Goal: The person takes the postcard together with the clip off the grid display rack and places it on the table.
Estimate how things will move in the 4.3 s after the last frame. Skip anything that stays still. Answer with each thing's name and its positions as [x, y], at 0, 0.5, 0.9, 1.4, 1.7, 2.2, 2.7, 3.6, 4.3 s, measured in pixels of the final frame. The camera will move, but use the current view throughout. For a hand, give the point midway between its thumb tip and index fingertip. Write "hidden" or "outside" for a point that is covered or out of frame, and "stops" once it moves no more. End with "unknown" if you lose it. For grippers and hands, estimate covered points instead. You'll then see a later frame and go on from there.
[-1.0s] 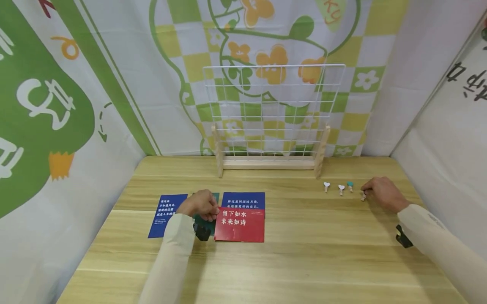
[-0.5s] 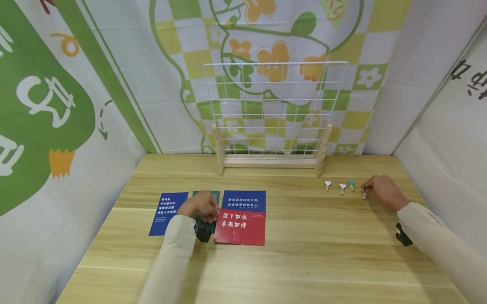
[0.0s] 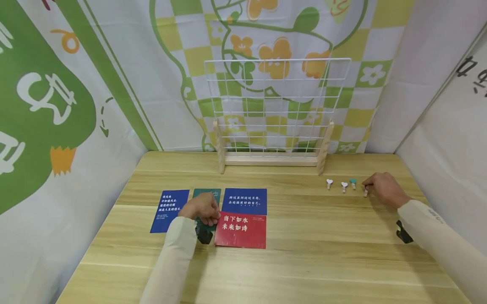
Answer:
red postcard with white text: [241, 231] [241, 235] [241, 238] stops
left hand: [214, 215] [214, 219] [213, 223] [212, 225] stops

